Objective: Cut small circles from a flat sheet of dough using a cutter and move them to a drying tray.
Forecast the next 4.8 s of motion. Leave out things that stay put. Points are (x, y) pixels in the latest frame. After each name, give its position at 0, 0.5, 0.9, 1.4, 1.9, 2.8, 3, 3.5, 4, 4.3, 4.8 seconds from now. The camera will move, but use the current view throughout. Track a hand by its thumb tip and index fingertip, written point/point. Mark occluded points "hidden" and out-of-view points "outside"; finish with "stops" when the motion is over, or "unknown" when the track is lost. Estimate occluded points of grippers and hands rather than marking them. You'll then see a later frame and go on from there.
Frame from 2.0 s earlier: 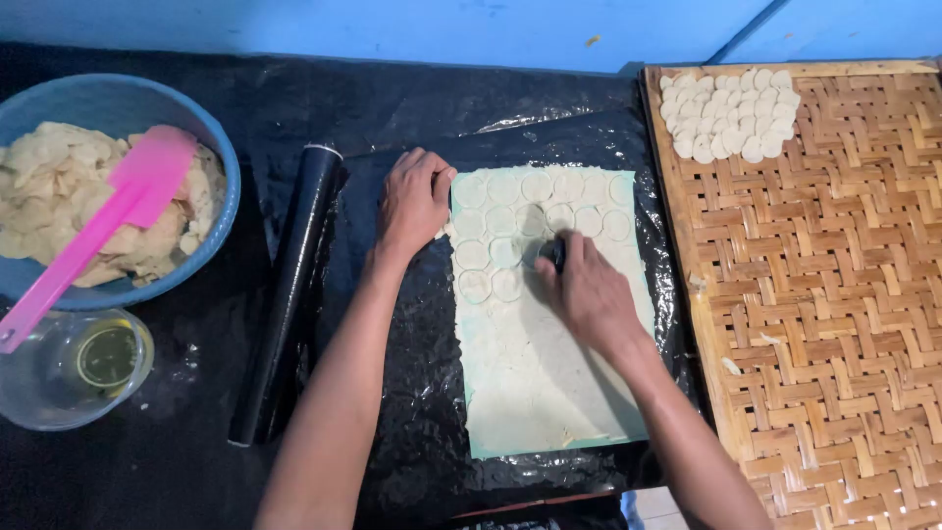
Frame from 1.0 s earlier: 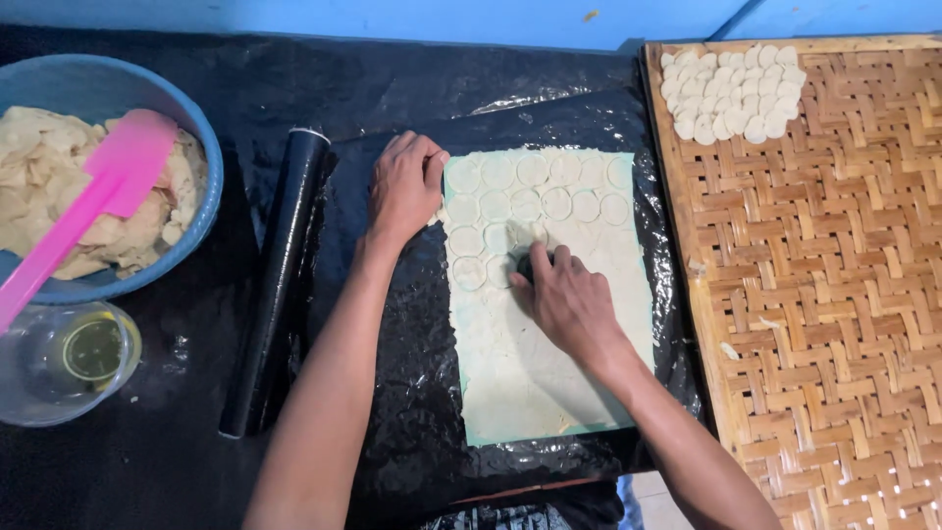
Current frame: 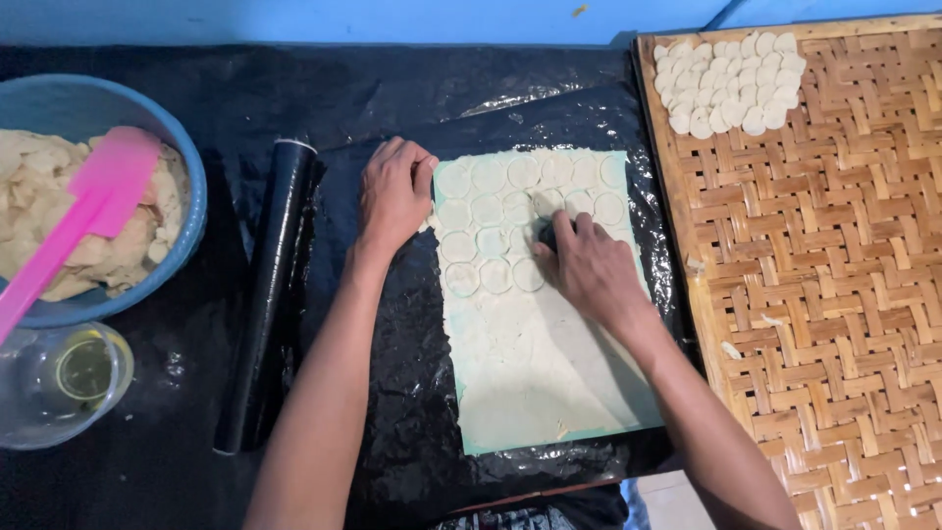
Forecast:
small dark round cutter: (548, 234) (550, 223) (564, 268) (554, 266) (562, 260) (585, 234) (583, 232) (609, 254) (587, 267) (586, 264) (627, 241)
right hand: (534, 243)/(562, 226) (539, 231)/(568, 220) (546, 283)/(579, 254) (541, 278)/(569, 257) (547, 266)/(574, 263) (572, 238)/(600, 231) (573, 236)/(599, 230) (596, 260)/(625, 238) (572, 268)/(603, 266) (574, 267)/(605, 266) (610, 245)/(642, 229)

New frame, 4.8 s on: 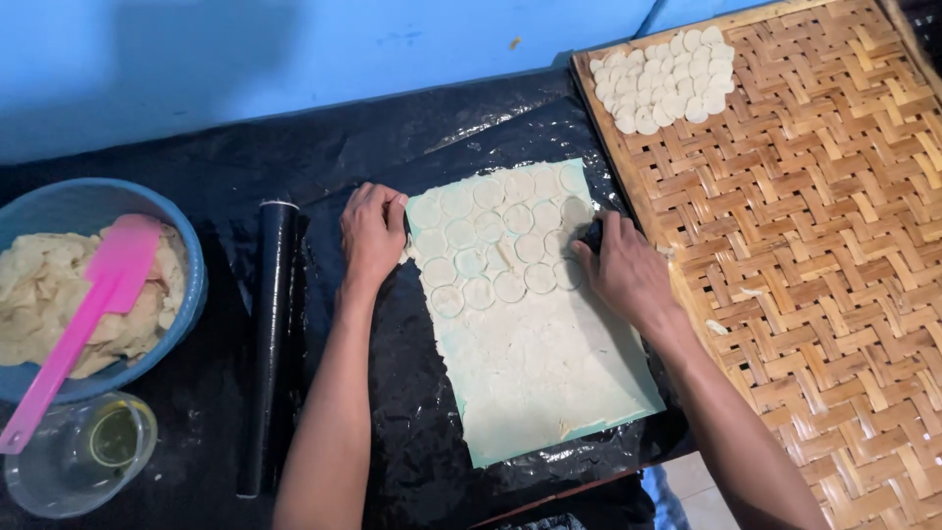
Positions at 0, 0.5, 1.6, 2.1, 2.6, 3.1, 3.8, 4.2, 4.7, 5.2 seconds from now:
small dark round cutter: (592, 236) (581, 238) (593, 267) (594, 262) (579, 449) (520, 346) (430, 296) (432, 304) (451, 332) (443, 334)
dough sheet on green mat: (527, 308) (527, 308) (527, 308) (527, 308) (525, 305) (512, 277) (507, 272) stops
left hand: (402, 196)/(396, 205) (403, 198)/(397, 206) (402, 198)/(396, 206) (403, 198)/(396, 207) (396, 189)/(392, 197) (384, 166)/(380, 175) (378, 167)/(375, 176) stops
right hand: (576, 243)/(604, 222) (567, 244)/(596, 233) (579, 277)/(606, 262) (583, 268)/(612, 258) (579, 450)/(593, 420) (504, 353)/(531, 328) (417, 308)/(449, 286) (424, 321)/(442, 287) (441, 350)/(461, 312) (437, 353)/(451, 313)

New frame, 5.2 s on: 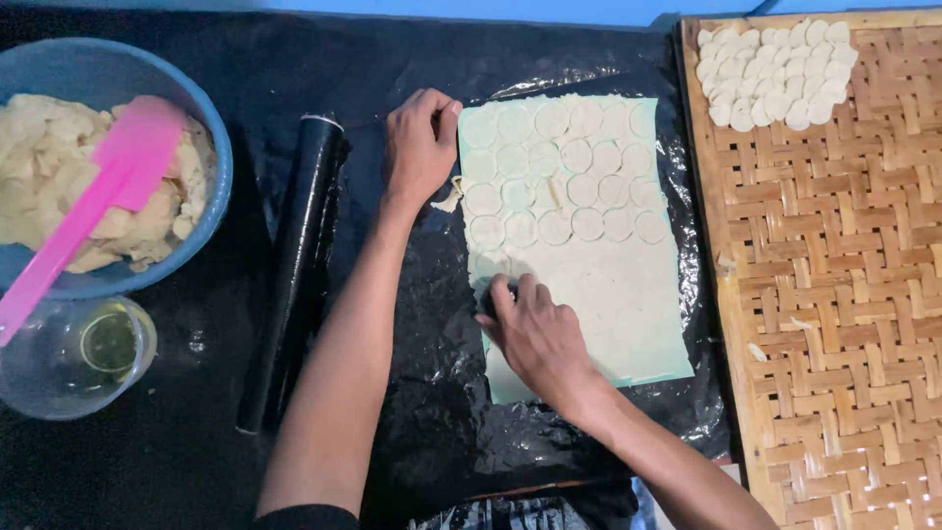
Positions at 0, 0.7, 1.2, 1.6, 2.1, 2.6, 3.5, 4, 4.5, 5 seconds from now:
small dark round cutter: (490, 300) (525, 260) (515, 256) (541, 257) (524, 297) (520, 295) (552, 252) (554, 254) (569, 292) (560, 294)
right hand: (480, 319)/(503, 279) (512, 276)/(537, 243) (501, 265)/(531, 254) (527, 264)/(553, 246) (510, 312)/(542, 280) (508, 308)/(538, 288) (536, 252)/(574, 252) (538, 259)/(572, 253) (554, 308)/(581, 276) (547, 309)/(574, 284)

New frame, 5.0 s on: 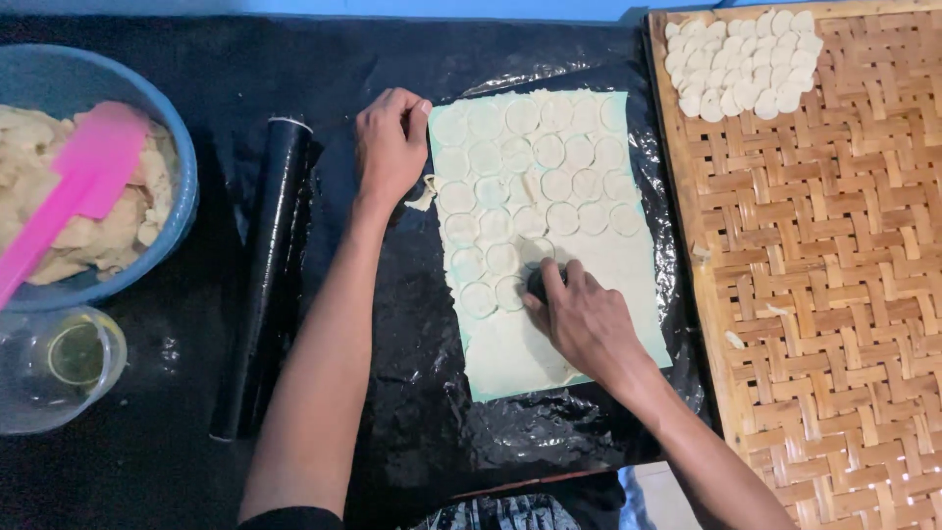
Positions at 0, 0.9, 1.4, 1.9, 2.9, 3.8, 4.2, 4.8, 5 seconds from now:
small dark round cutter: (537, 283) (567, 241) (565, 239) (591, 239) (572, 279) (597, 239) (597, 238) (607, 277) (603, 276)
right hand: (524, 298)/(551, 272) (551, 255)/(580, 227) (551, 246)/(585, 235) (580, 242)/(605, 227) (557, 290)/(589, 275) (580, 243)/(618, 246) (580, 246)/(616, 245) (590, 289)/(621, 266) (587, 278)/(621, 281)

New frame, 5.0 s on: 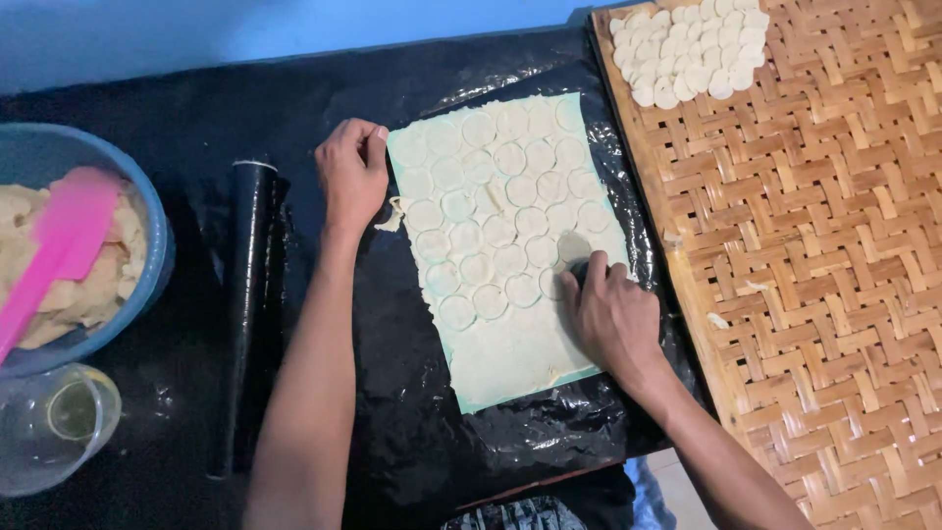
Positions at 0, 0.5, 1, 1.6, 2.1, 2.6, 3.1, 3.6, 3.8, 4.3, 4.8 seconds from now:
small dark round cutter: (580, 272) (593, 268) (595, 233) (592, 235) (627, 260) (609, 271) (621, 288) (599, 346) (599, 348) (579, 347) (543, 363)
small dough scrap: (393, 218) (393, 218) (393, 218) (393, 218) (393, 218) (393, 218) (393, 218) (390, 206) (371, 198) outside (65, 261)
left hand: (382, 128)/(378, 139) (383, 125)/(375, 137) (376, 122)/(368, 135) (376, 126)/(371, 139) (380, 125)/(373, 136) (376, 129)/(372, 140) (354, 144)/(357, 140) (393, 208)/(383, 209) (367, 204)/(358, 197) (21, 294)/outside (326, 221)/(310, 202)
right hand: (564, 277)/(599, 275) (585, 277)/(609, 262) (582, 246)/(613, 225) (578, 242)/(608, 231) (615, 266)/(648, 243) (595, 282)/(625, 267) (608, 289)/(638, 279) (591, 349)/(612, 328) (589, 350)/(610, 331) (571, 351)/(587, 329) (531, 370)/(552, 338)

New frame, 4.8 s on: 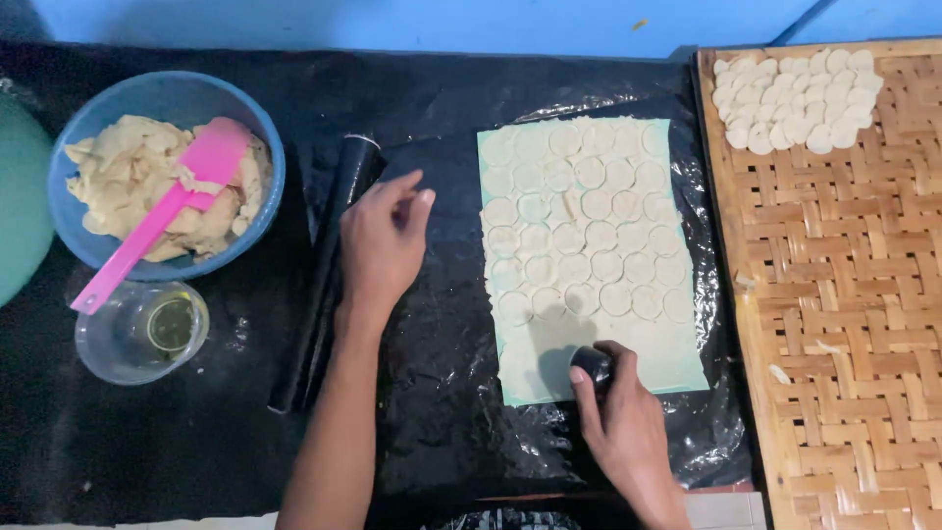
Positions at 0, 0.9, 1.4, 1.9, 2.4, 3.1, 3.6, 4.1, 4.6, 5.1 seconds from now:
small dark round cutter: (592, 367) (607, 361) (538, 312) (534, 314) (584, 307) (564, 297) (617, 288) (588, 281) (582, 280) (637, 280)
dough sheet on green mat: (586, 258) (599, 228) (592, 226) (591, 224) (584, 217) (585, 217) (577, 210) stops
left hand: (427, 191)/(416, 174) (489, 113)/(491, 114) (485, 121)/(485, 123) (484, 121)/(483, 123) (476, 111)/(476, 115) (475, 112)/(475, 118) (465, 105)/(465, 118) stops
right hand: (579, 370)/(604, 346) (602, 356)/(620, 349) (524, 327)/(552, 298) (519, 324)/(555, 305) (567, 319)/(598, 289) (551, 313)/(578, 286) (600, 295)/(633, 272) (574, 290)/(609, 271) (571, 293)/(598, 279) (620, 292)/(651, 263)

